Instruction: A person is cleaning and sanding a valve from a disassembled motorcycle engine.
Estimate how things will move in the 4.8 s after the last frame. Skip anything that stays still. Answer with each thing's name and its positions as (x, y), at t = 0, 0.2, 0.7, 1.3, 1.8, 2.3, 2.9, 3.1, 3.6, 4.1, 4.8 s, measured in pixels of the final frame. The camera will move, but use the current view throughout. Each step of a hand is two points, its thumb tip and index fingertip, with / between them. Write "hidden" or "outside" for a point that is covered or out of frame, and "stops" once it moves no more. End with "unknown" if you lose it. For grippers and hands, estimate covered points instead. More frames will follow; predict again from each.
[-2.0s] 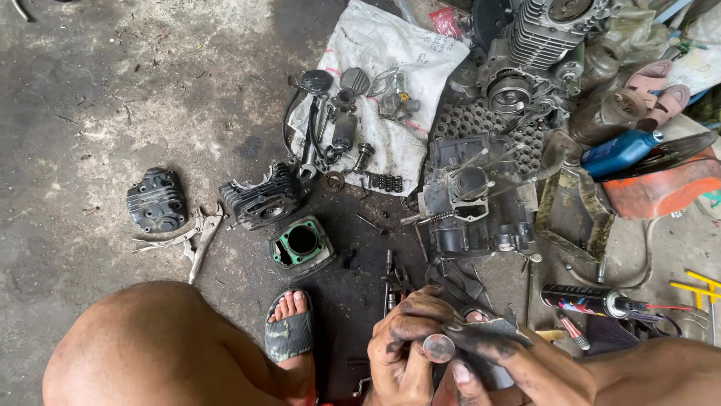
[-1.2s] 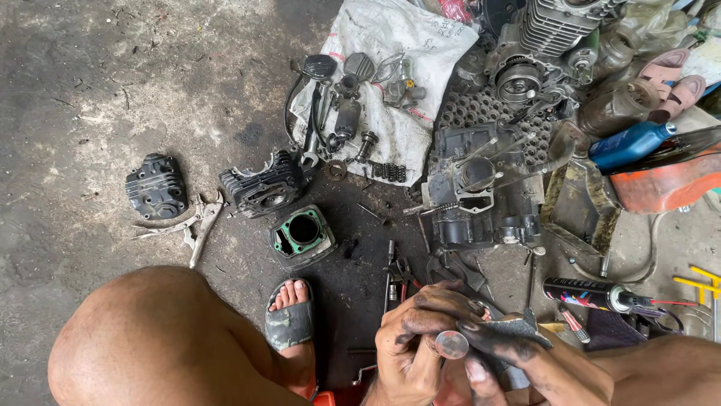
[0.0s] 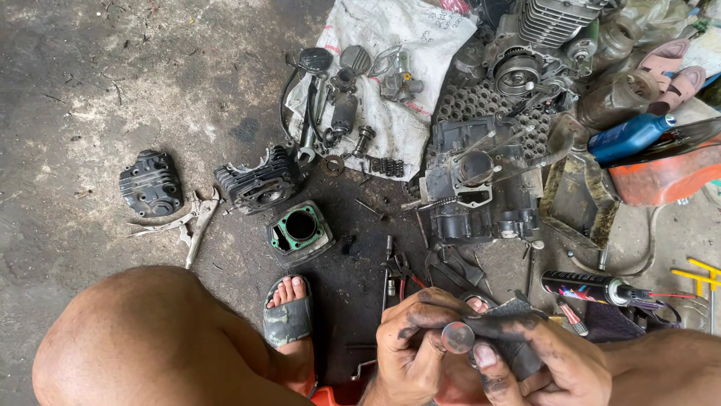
metal engine valve: (457, 337) (460, 322) (458, 312) (458, 311) (460, 314) (461, 317) (463, 318) (461, 314) hidden hidden hidden
dark gray sandpaper piece: (515, 338) (508, 332) (498, 324) (496, 317) (498, 314) (496, 309) (493, 315) (487, 308) (471, 301) (473, 289) (465, 274)
left hand: (455, 328)/(461, 329) (458, 322)/(467, 316) (466, 329)/(465, 325) (462, 325)/(467, 323) (448, 316)/(464, 313) (457, 324)/(469, 317) (465, 326)/(475, 322) (461, 319)/(472, 322) (451, 305)/(460, 317) (441, 283)/(463, 284) (439, 275)/(458, 283)
right hand: (480, 340)/(485, 323) (485, 328)/(485, 313) (474, 323)/(473, 310) (482, 315)/(470, 319) (495, 318)/(482, 297) (487, 324)/(486, 287) (482, 328)/(486, 305) (476, 323)/(482, 289) (460, 304)/(449, 272) (460, 279)/(451, 264) (462, 269)/(464, 248)

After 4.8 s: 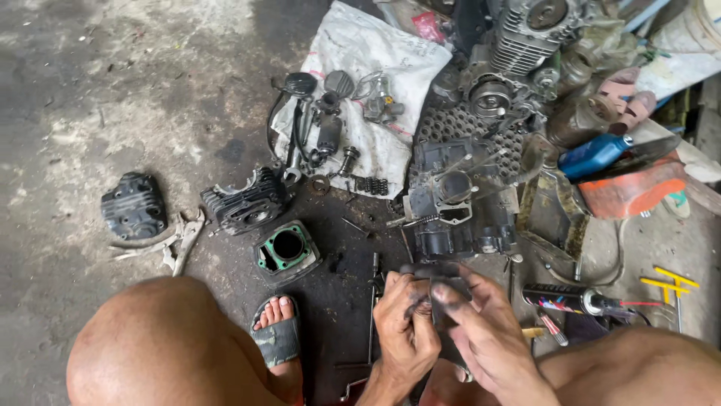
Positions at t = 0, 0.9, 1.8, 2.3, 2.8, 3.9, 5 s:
dark gray sandpaper piece: (446, 292) (445, 283) (447, 283) (453, 287) (473, 287) (491, 294) (509, 261)
left hand: (422, 294)/(440, 302) (424, 289)/(438, 290) (424, 292)/(439, 300) (431, 294)/(448, 303) (437, 296)/(453, 308) (448, 302)/(452, 315) (451, 296)/(453, 314)
right hand: (443, 287)/(445, 266) (433, 283)/(434, 266) (433, 290)/(431, 268) (444, 287)/(437, 268) (466, 289)/(469, 274) (462, 289)/(470, 292) (475, 271)/(481, 268)

